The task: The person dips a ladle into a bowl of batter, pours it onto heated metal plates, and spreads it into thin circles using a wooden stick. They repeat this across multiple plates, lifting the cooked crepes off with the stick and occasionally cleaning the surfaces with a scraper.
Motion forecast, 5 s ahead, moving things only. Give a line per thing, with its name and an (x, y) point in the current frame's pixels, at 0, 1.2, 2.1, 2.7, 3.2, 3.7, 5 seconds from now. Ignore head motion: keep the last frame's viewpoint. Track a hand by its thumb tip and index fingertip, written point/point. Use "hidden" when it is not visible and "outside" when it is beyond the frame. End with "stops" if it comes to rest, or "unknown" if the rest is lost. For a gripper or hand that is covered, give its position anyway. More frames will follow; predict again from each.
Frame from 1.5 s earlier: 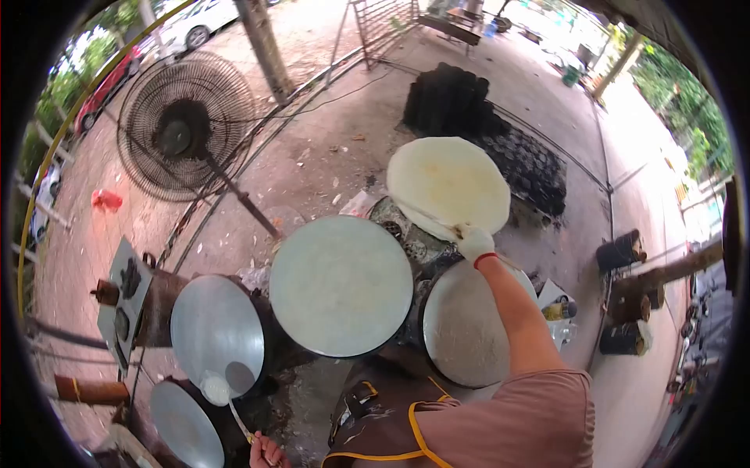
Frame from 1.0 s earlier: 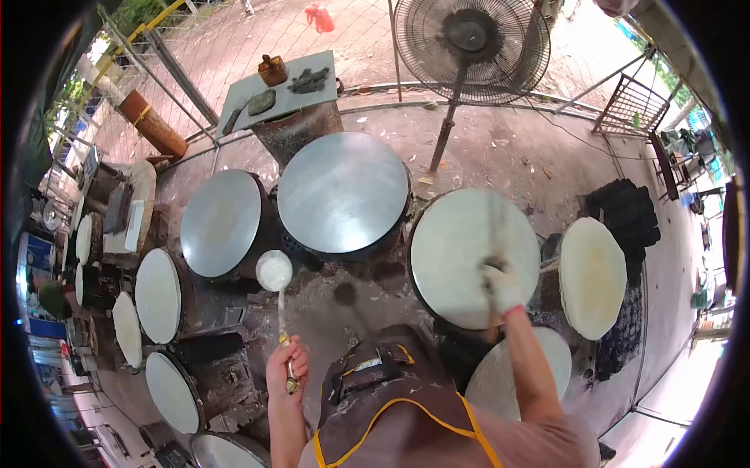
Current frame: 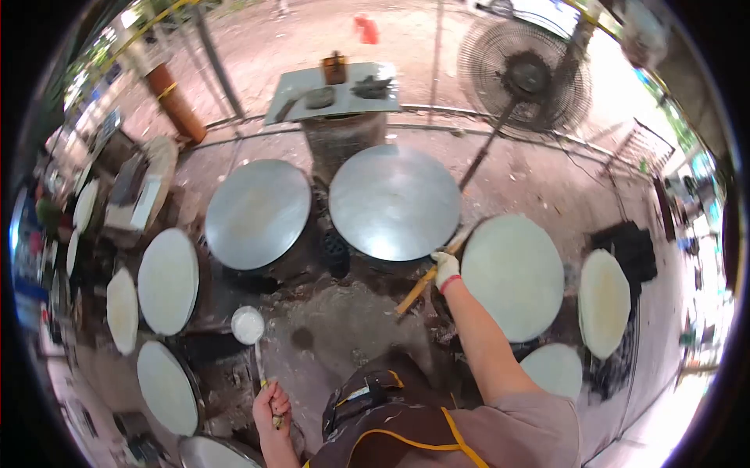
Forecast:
long-handled metal ladle: (258, 357) outside hidden (181, 416) (376, 228) (414, 201) (355, 161)
flat wooden spreading stick: (436, 267) outside hidden (234, 387) (408, 273) (446, 240) (418, 216)
left hand: (272, 384)/(274, 384) outside unknown
right hand: (433, 254)/(434, 251) outside/(223, 462) unknown

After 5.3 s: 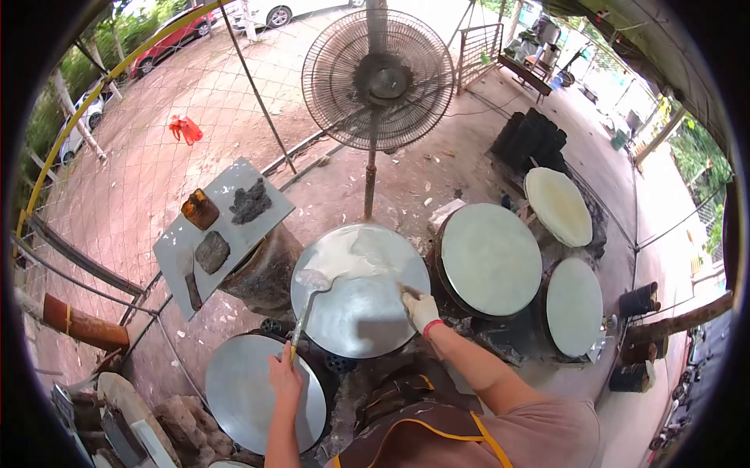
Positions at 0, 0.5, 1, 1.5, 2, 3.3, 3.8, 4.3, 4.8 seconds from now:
long-handled metal ladle: (304, 314) (299, 330) (287, 350) (306, 367) (367, 375) (289, 449) outside (353, 461) (408, 423)
flat wooden spreading stick: (398, 284) (362, 288) (382, 274) (367, 293) (381, 304) (374, 376) (378, 372) (418, 334) (437, 353)
left hand: (291, 368)/(289, 344) (312, 382)/(301, 369) (324, 382)/(319, 380) (347, 393)/(340, 391) (406, 416)/(390, 412) outside outside outside (447, 446)/(437, 438)
right hand: (400, 292)/(397, 286) (377, 297)/(372, 291) (394, 275)/(389, 274) (385, 292)/(384, 296) (407, 293)/(402, 297) (374, 390)/(377, 385) (383, 382)/(385, 379) (430, 356)/(429, 353) (458, 357)/(455, 352)

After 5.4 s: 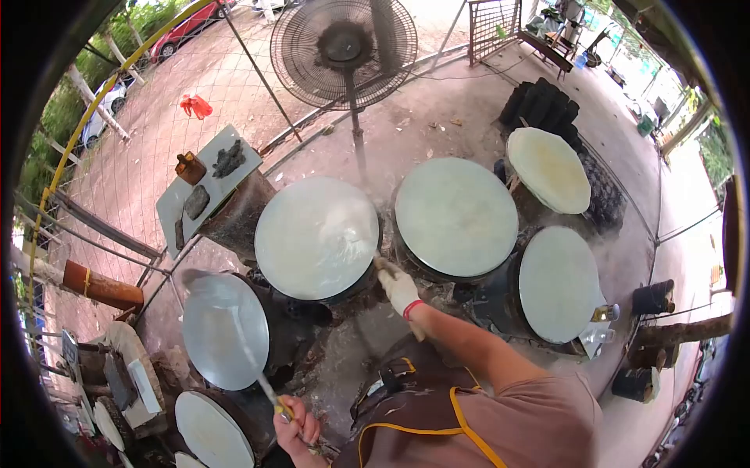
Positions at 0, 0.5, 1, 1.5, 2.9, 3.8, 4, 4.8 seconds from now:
long-handled metal ladle: (248, 353) (308, 340) (311, 323) (311, 285) (207, 318) (183, 351) (183, 359) (201, 398)
flat wooden spreading stick: (382, 267) (361, 251) (358, 241) (351, 273) (248, 316) (235, 320) (218, 332) (211, 321)
left hand: (289, 421)/(289, 401) (318, 376)/(326, 373) (330, 347)/(331, 354) (322, 304)/(325, 307) (223, 350)/(219, 345) (197, 384)/(186, 371) (197, 394)/(187, 380) (226, 432)/(212, 423)
right hand: (381, 272)/(379, 262) (366, 260)/(364, 254) (362, 247)/(360, 241) (372, 291)/(367, 287) (260, 330)/(261, 318) (238, 331)/(242, 324) (225, 338)/(228, 334) (216, 324)/(220, 319)

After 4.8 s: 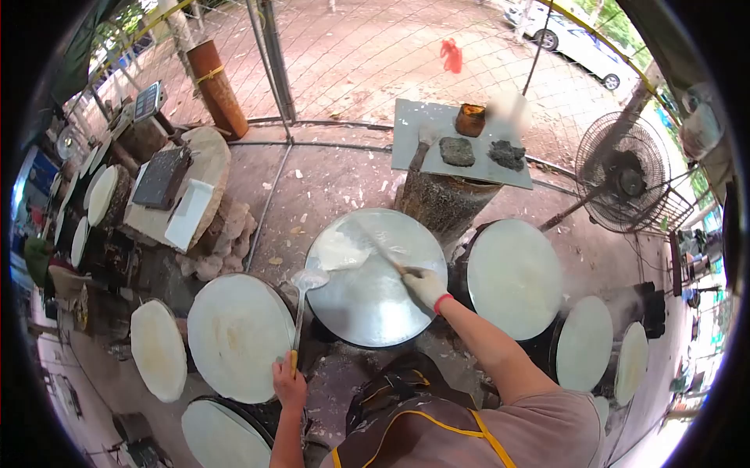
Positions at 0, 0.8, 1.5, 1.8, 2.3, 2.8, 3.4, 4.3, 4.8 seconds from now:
long-handled metal ladle: (299, 319) (290, 379) (314, 412) (305, 424) (265, 454) (269, 457) (336, 449) (389, 416) (360, 415)
flat wooden spreading stick: (396, 266) (391, 244) (422, 283) (420, 311) (362, 372) (367, 370) (435, 335) (448, 293) (442, 306)
left hand: (296, 373)/(288, 353) (336, 406)/(329, 402) (360, 435)/(355, 429) (341, 450)/(337, 444) outside outside outside (409, 454)/(407, 442) (377, 449)/(377, 439)
right hand: (405, 276)/(405, 272) (405, 246)/(408, 253) (427, 284)/(428, 287) (439, 315)/(432, 316) (361, 383)/(364, 375) (361, 383)/(362, 378) (440, 357)/(439, 352) (450, 300)/(449, 287) (445, 323)/(444, 315)

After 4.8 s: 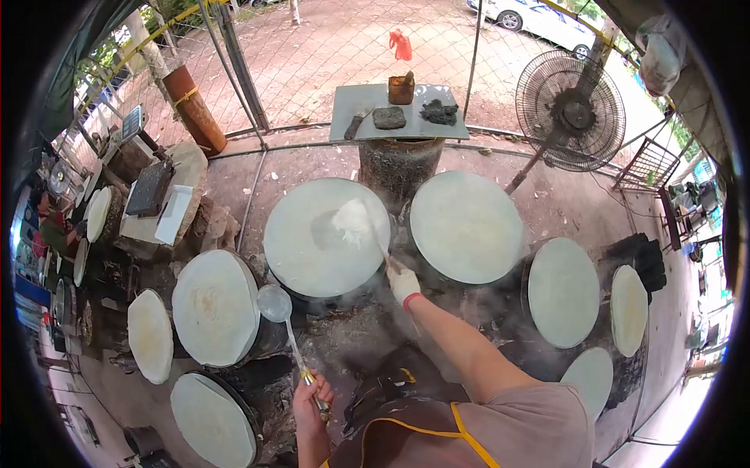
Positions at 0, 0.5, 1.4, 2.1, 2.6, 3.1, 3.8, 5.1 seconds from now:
long-handled metal ladle: (293, 343) (322, 330) (320, 287) (272, 431) outside outside outside outside
flat wooden spreading stick: (384, 252) (370, 228) (355, 275) (340, 326) (195, 384) (166, 363) (217, 269) (155, 368)
thin round crepe: (213, 421) (213, 421) (213, 421) (213, 421) (213, 424) (183, 403) (211, 313) (146, 336)
left hand: (312, 383)/(313, 373) (336, 367)/(335, 360) (340, 309)/(341, 310) (296, 442)/(296, 440) outside outside outside outside
right hand: (388, 266)/(389, 261) (373, 235)/(378, 237) (379, 295)/(374, 290) (347, 345)/(346, 338) (206, 395)/(213, 387) (174, 382)/(177, 378) (224, 288)/(234, 278) (155, 358)/(153, 357)

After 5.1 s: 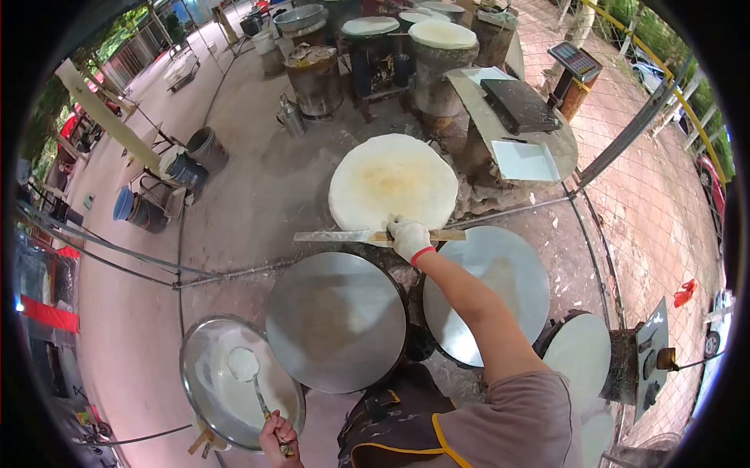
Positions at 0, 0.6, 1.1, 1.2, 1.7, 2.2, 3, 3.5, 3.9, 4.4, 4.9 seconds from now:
long-handled metal ladle: (260, 398) (237, 423) (251, 429) (254, 425) (229, 405) (147, 399) (349, 453) (538, 345) (518, 293) (489, 261) (465, 265)
flat wooden spreading stick: (377, 236) (281, 367) (268, 408) (265, 413) (239, 408) (182, 420) (425, 435) (530, 376) (531, 346) (522, 326) (506, 304)
left hand: (271, 414)/(273, 426) (251, 445)/(257, 441) (263, 444)/(264, 448) (268, 441)/(267, 443) (248, 422)/(247, 425) (165, 422)/(169, 426) (344, 461)/outside (510, 389)/(507, 385) (493, 326)/(491, 313) (461, 294)/(460, 282) (415, 298)/(435, 274)
right hand: (396, 236)/(393, 230) (306, 385)/(301, 369) (274, 409)/(281, 405) (273, 414)/(278, 410) (247, 411)/(252, 414) (177, 418)/(181, 416) (448, 454)/(446, 438) (529, 381)/(533, 370) (520, 365)/(527, 358) (518, 344)/(519, 338) (503, 325)/(504, 319)

